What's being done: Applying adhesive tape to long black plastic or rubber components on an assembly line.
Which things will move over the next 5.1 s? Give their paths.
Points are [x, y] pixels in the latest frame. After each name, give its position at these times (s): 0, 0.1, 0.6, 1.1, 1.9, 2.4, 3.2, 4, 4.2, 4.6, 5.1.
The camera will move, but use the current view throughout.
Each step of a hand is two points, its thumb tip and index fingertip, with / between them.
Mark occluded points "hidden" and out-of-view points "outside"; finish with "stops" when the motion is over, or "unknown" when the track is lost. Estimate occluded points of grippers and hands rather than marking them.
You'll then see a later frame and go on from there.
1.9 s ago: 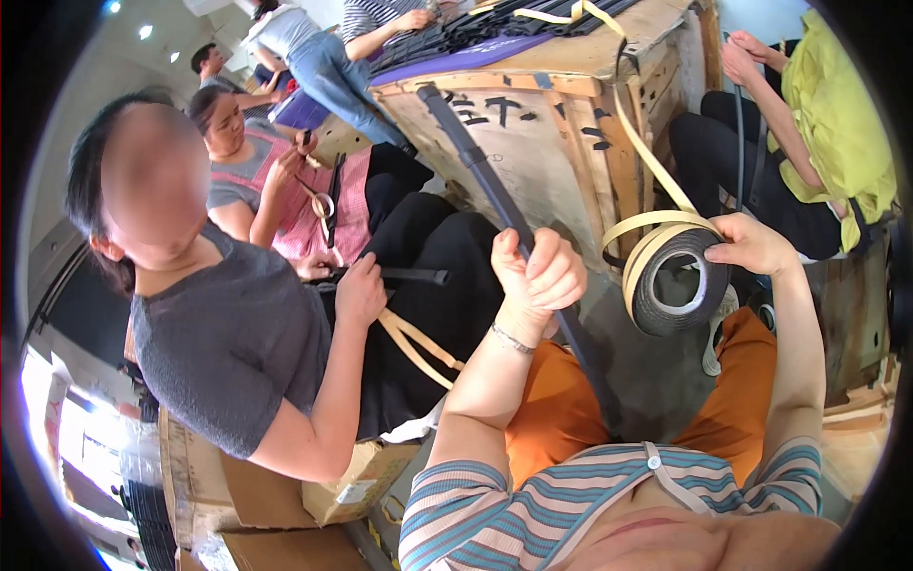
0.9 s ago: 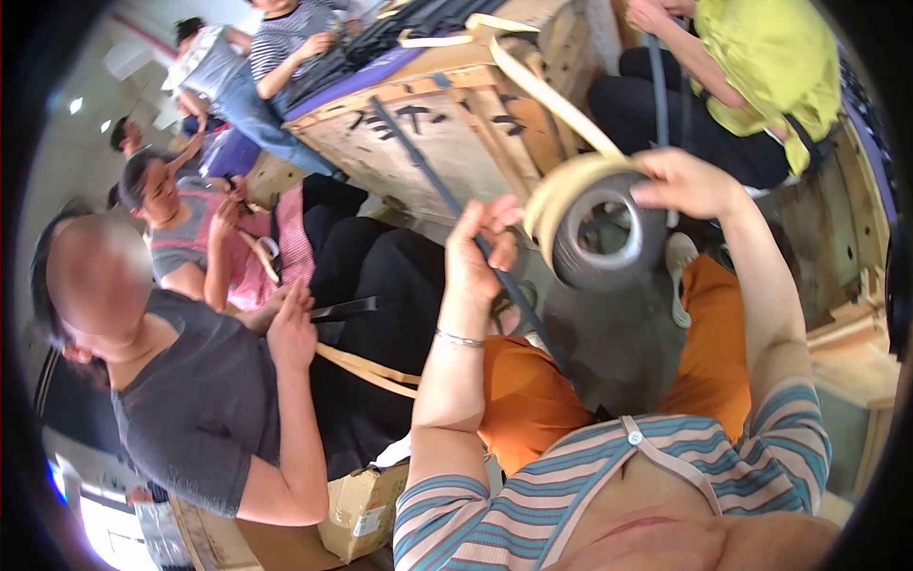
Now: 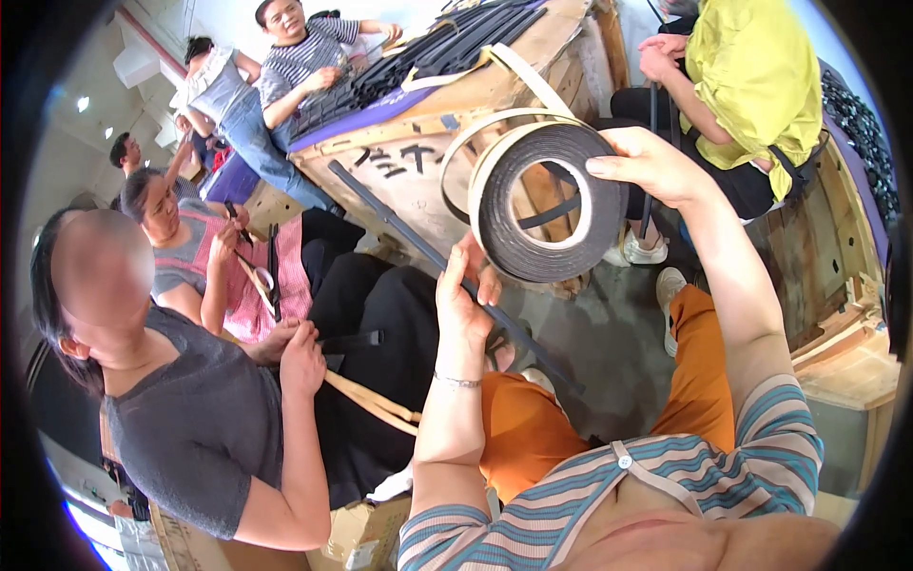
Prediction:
long black plastic bar: [456, 277] [447, 275] [465, 295] [480, 247] [570, 240] [566, 243] [568, 241] [615, 236] [562, 228] [516, 221] [481, 210]
roll of black foam tape: [546, 201] [558, 221] [569, 236] [626, 314] [759, 408] [788, 378] [768, 384] hidden hidden hidden hidden
left hand: [451, 247]/[474, 240] [453, 248]/[473, 228] [440, 254]/[460, 261] [502, 229]/[518, 213] [585, 199]/[610, 207] [544, 154]/[571, 139] [576, 187]/[593, 196] [651, 234]/[655, 242] [604, 227]/[617, 232] [571, 236]/[581, 230] [534, 228]/[544, 226]
right hand: [588, 163]/[573, 161] [601, 182]/[583, 178] [602, 190]/[587, 198] [655, 272]/[636, 263] [788, 383]/[790, 371] [808, 359]/[805, 349] [788, 362]/[779, 359] [674, 292]/[665, 292] [673, 288]/[664, 290] [672, 248]/[670, 229] [582, 179]/[581, 200]

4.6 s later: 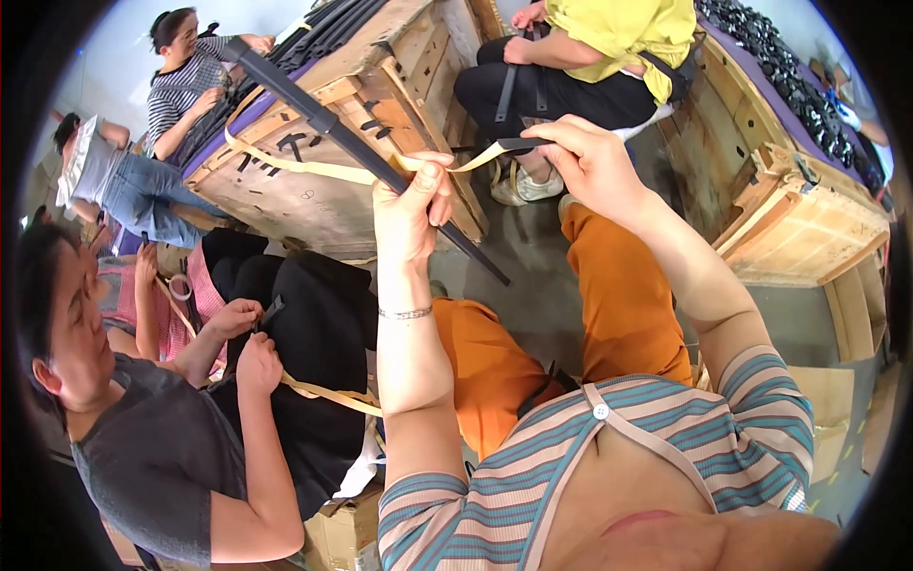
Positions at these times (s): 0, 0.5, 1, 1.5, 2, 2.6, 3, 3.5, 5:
long black plastic bar: [377, 166] [347, 170] [379, 174] [397, 172] [420, 150] [402, 164] [403, 157] hidden [393, 156]
left hand: [431, 165]/[442, 159] [399, 171]/[410, 169] [412, 164]/[422, 166] [421, 162]/[418, 178] [428, 187]/[445, 198] [395, 177]/[422, 186] [399, 178]/[424, 187] unknown
right hand: [542, 155]/[534, 137] [428, 108]/[434, 129] [418, 120]/[412, 135] [402, 145]/[409, 147] [409, 109]/[411, 123] [419, 136]/[432, 147] [414, 141]/[427, 145] [411, 140]/[432, 147] [416, 141]/[434, 142]

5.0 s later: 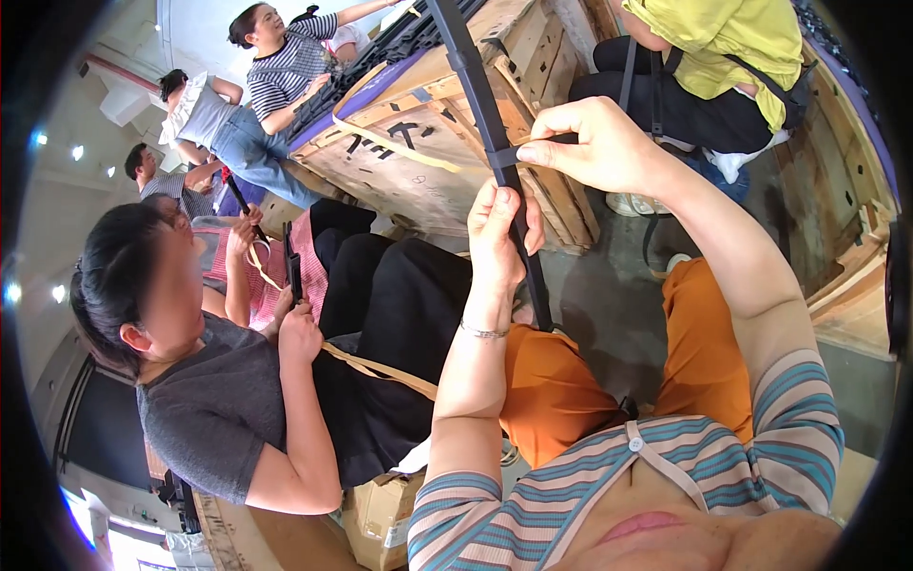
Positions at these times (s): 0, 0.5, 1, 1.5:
long black plastic bar: [502, 163] [486, 163] [454, 190] [455, 191]
left hand: [502, 186]/[522, 194] [474, 187]/[521, 197] [435, 201]/[484, 204] [436, 202]/[491, 209]

